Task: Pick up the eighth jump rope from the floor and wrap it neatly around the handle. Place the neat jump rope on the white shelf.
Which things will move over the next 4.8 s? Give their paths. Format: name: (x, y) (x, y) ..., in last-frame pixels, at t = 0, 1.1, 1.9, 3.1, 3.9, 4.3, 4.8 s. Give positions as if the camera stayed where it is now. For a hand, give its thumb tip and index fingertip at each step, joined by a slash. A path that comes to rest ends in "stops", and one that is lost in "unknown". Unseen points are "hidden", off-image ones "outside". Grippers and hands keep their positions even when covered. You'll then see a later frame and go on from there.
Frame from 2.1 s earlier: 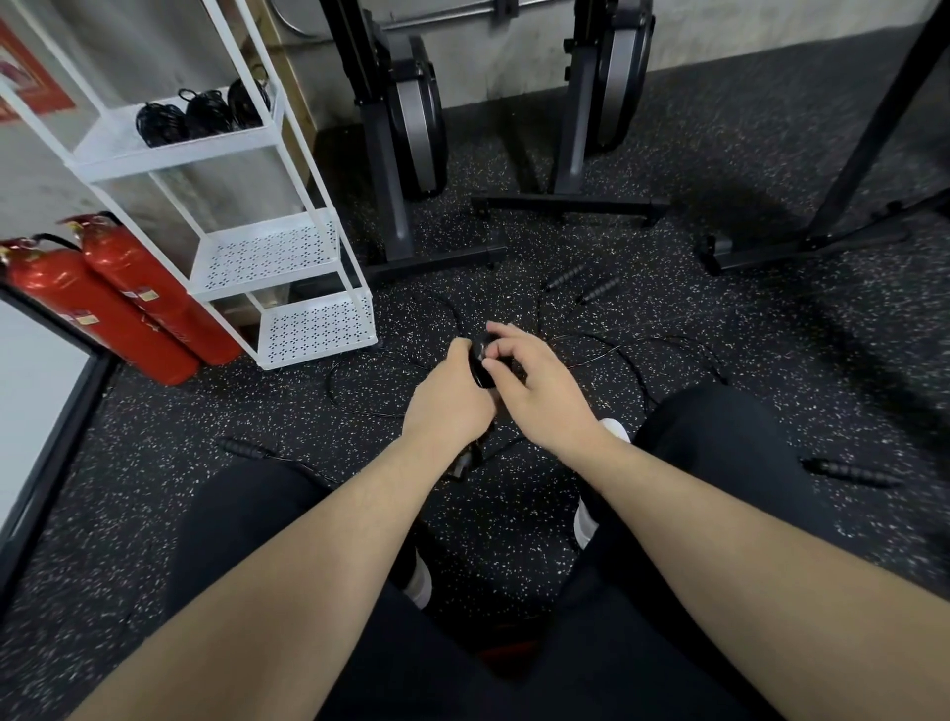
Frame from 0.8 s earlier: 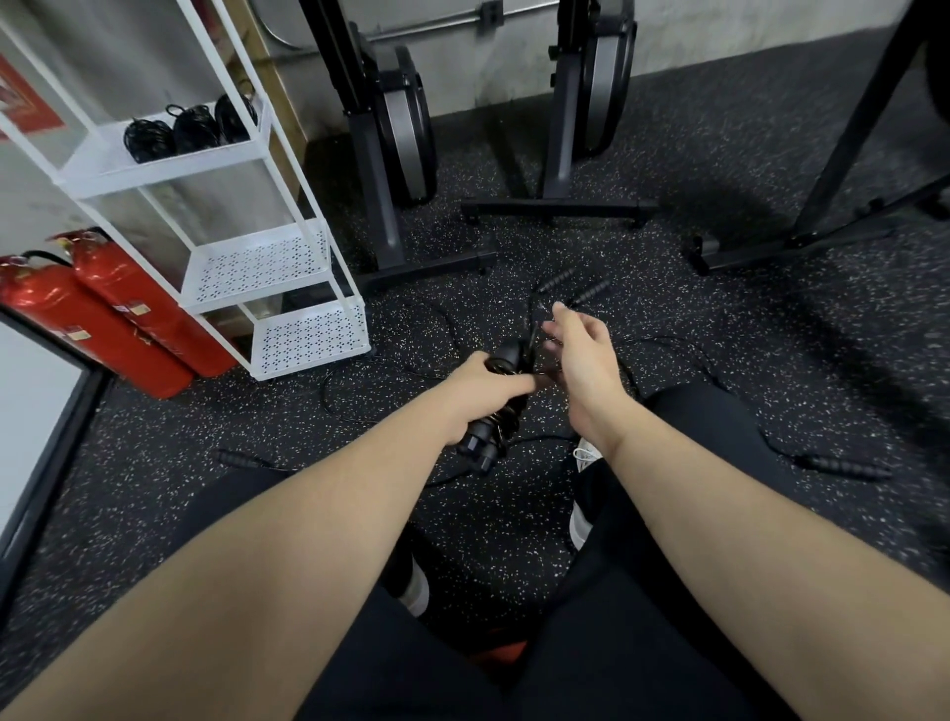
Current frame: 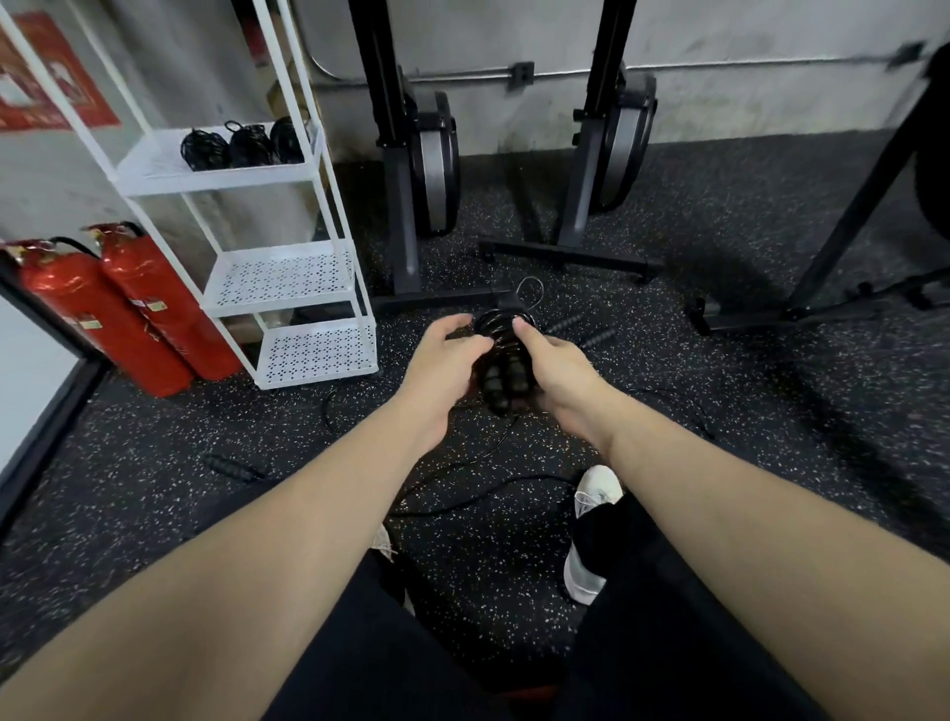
black jump rope with foam handles: (505, 361) (254, 227) (150, 136) (165, 150) stops
left hand: (488, 341)/(475, 316) (234, 240)/(226, 227) (140, 137)/(121, 128) (231, 197)/(227, 185) (464, 347)/(462, 323) (456, 417)/(454, 406) (460, 462)/(457, 447)
right hand: (511, 320)/(501, 340) (248, 198)/(257, 213) (211, 178)/(195, 163) (243, 200)/(226, 183) (484, 347)/(466, 323) (514, 410)/(503, 405) (508, 451)/(502, 455)

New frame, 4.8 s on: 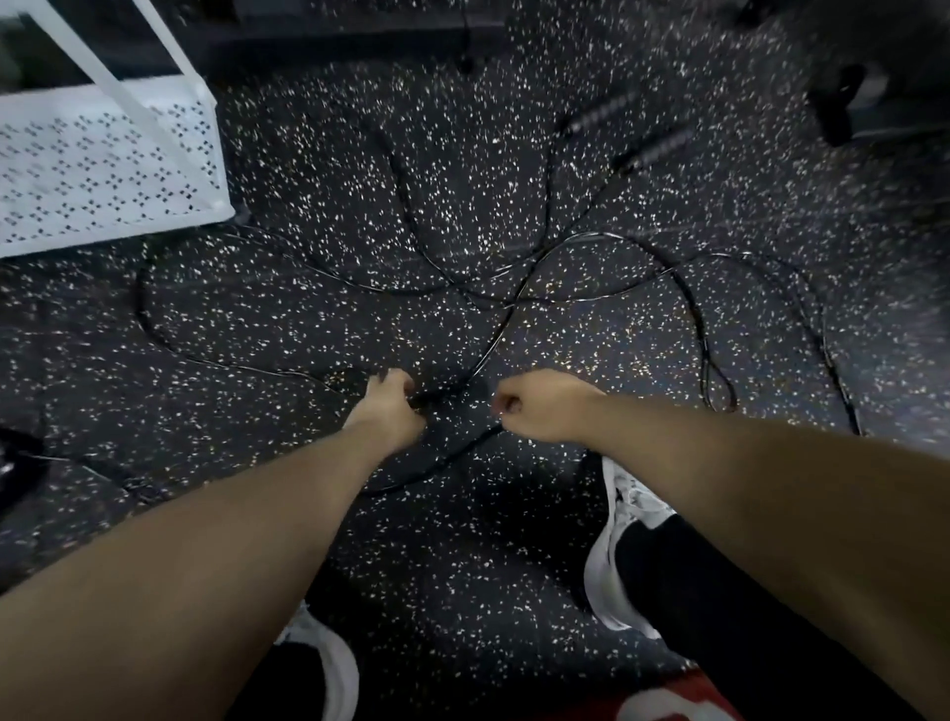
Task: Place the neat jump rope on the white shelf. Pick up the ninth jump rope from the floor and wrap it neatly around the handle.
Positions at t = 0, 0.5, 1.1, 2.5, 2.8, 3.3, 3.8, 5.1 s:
black jump rope with foam handles: (442, 392) (444, 405) (424, 411) hidden hidden hidden hidden hidden
left hand: (415, 418)/(408, 380) (435, 409)/(434, 413) (319, 479)/(295, 501) unknown
right hand: (508, 412)/(496, 411) (500, 413)/(476, 356) (547, 353)/(590, 374) unknown

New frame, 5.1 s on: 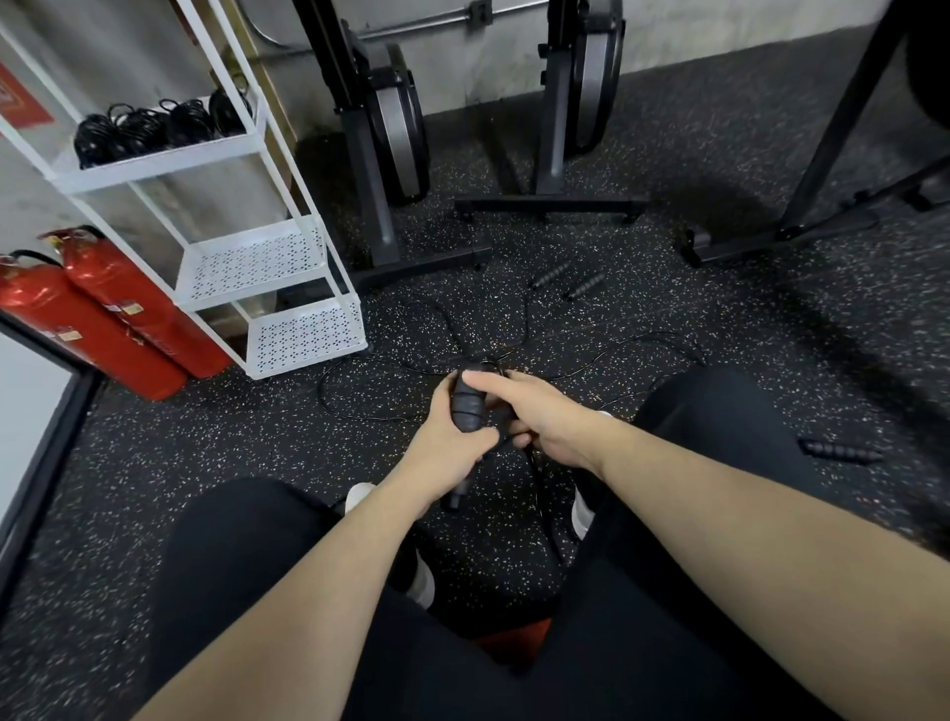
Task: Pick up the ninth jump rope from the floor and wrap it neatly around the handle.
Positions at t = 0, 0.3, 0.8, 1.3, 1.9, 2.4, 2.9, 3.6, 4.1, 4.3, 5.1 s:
black jump rope with foam handles: (471, 416) (491, 397) (491, 385) (415, 392) (406, 386) (398, 364) (463, 386) (521, 473) (507, 473) (494, 471) (452, 401)
left hand: (491, 433)/(462, 368) (513, 408)/(485, 354) (506, 396)/(487, 363) (446, 372)/(441, 381) (429, 397)/(434, 396) (404, 383)/(433, 373) (461, 422)/(467, 412) (495, 510)/(500, 476) (494, 510)/(479, 436) (489, 496)/(488, 479) (470, 435)/(452, 399)
right hand: (467, 373)/(478, 391) (489, 347)/(494, 362) (503, 332)/(496, 356) (460, 406)/(437, 387) (460, 414)/(468, 435) (483, 399)/(494, 420) (490, 394)/(533, 399) (489, 436)/(527, 414) (468, 440)/(503, 419) (450, 439)/(489, 430) (453, 414)/(481, 408)

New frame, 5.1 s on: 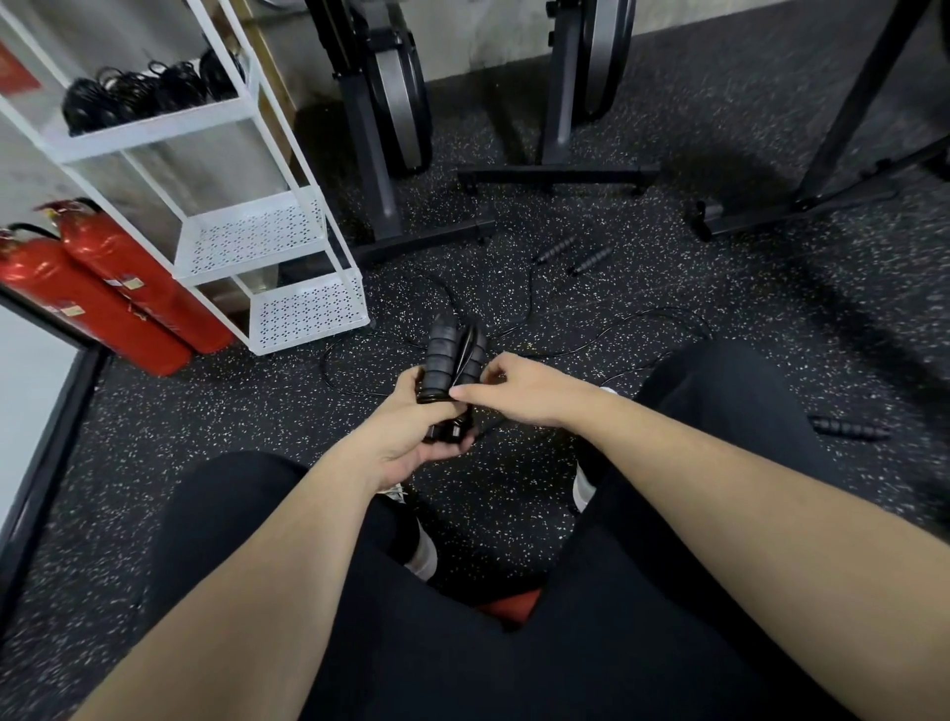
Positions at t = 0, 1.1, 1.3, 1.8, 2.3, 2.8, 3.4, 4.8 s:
black jump rope with foam handles: (451, 375) (461, 334) (446, 331) (411, 320) (482, 397) (489, 443) (471, 416) (448, 359)
left hand: (470, 409)/(451, 373) (446, 349)/(456, 351) (430, 346)/(434, 345) (384, 335)/(403, 338) (450, 380)/(453, 393) (470, 411)/(474, 396) (460, 395)/(463, 378) (446, 342)/(456, 361)
right hand: (452, 387)/(480, 382) (454, 361)/(462, 373) (451, 353)/(465, 371) (462, 381)/(481, 411) (505, 379)/(504, 395) (478, 390)/(496, 385) (462, 383)/(483, 394) (456, 363)/(457, 356)

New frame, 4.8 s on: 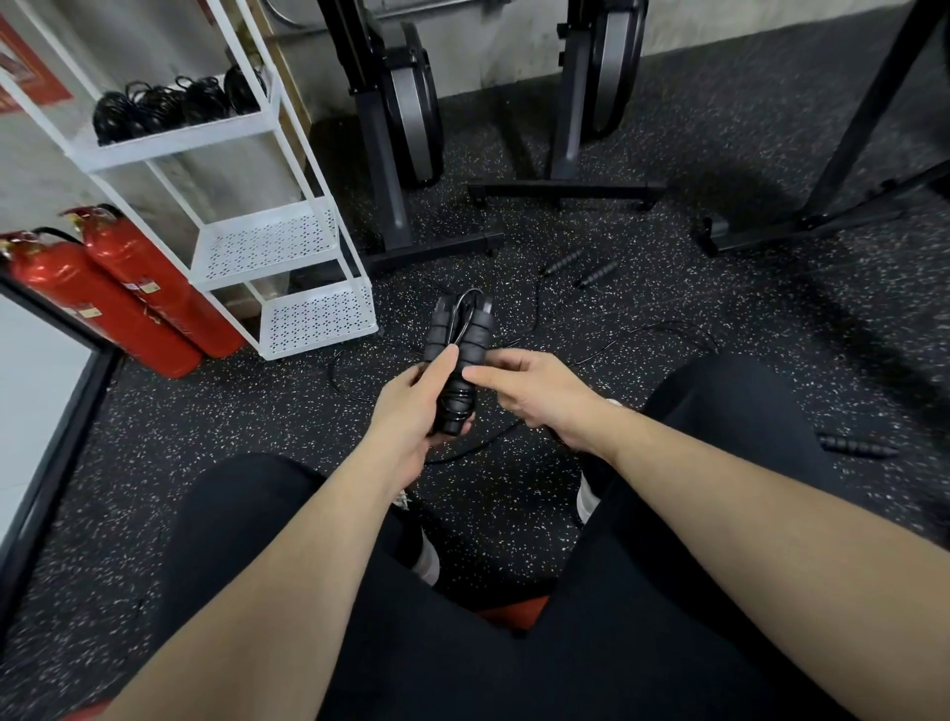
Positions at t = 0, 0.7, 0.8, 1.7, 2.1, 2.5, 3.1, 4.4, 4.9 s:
black jump rope with foam handles: (457, 366) (405, 347) (393, 339) (487, 435) (500, 469) (481, 453) (459, 403) (391, 360) (434, 382)
left hand: (456, 349)/(464, 368) (395, 333)/(428, 346) (388, 326)/(421, 341) (496, 418)/(493, 437) (513, 472)/(512, 445) (500, 446)/(475, 438) (479, 391)/(454, 391) (386, 336)/(426, 352) (434, 355)/(469, 376)
right hand: (466, 370)/(466, 363) (481, 361)/(486, 394) (480, 367)/(487, 400) (538, 394)/(526, 401) (493, 424)/(508, 406) (472, 412)/(497, 411) (474, 372)/(491, 394) (498, 349)/(480, 381) (490, 368)/(497, 390)

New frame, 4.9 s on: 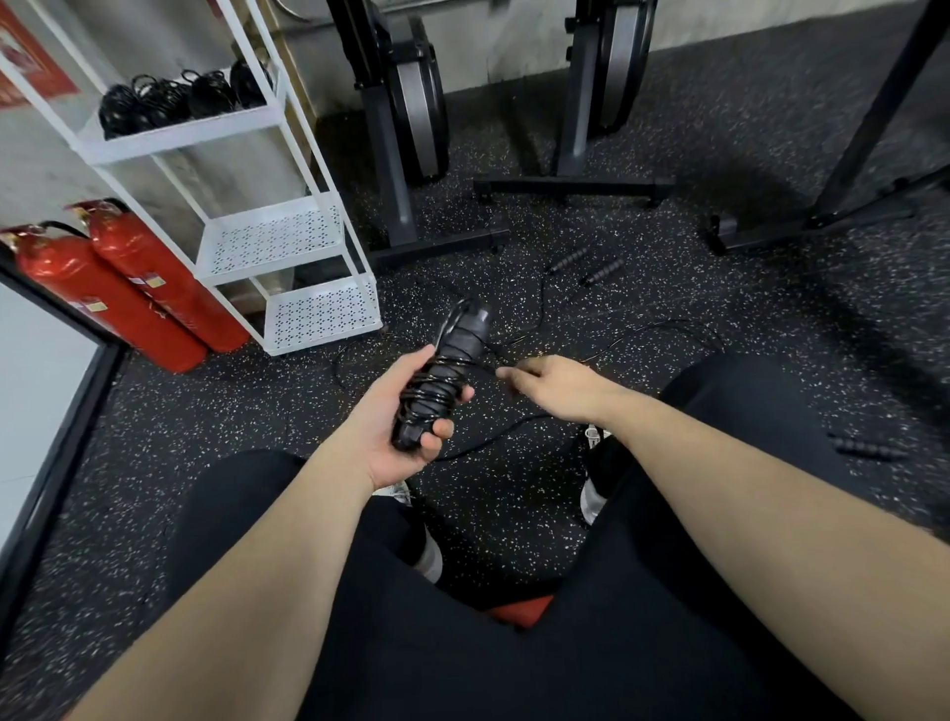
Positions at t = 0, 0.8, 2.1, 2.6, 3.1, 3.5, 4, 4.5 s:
black jump rope with foam handles: (439, 379) (482, 436) (471, 423) (465, 404) (462, 400) (433, 388) (436, 384) (444, 383)
left hand: (439, 352)/(474, 374) (499, 422)/(501, 424) (496, 382)/(467, 389) (484, 382)/(466, 389) (468, 361)/(468, 378) (436, 353)/(470, 384) (436, 345)/(475, 383) (446, 348)/(485, 378)
right hand: (496, 366)/(502, 388) (514, 386)/(504, 390) (482, 372)/(477, 377) (482, 372)/(498, 395) (476, 375)/(511, 402) (497, 360)/(498, 394) (489, 363)/(511, 391) (494, 355)/(513, 380)

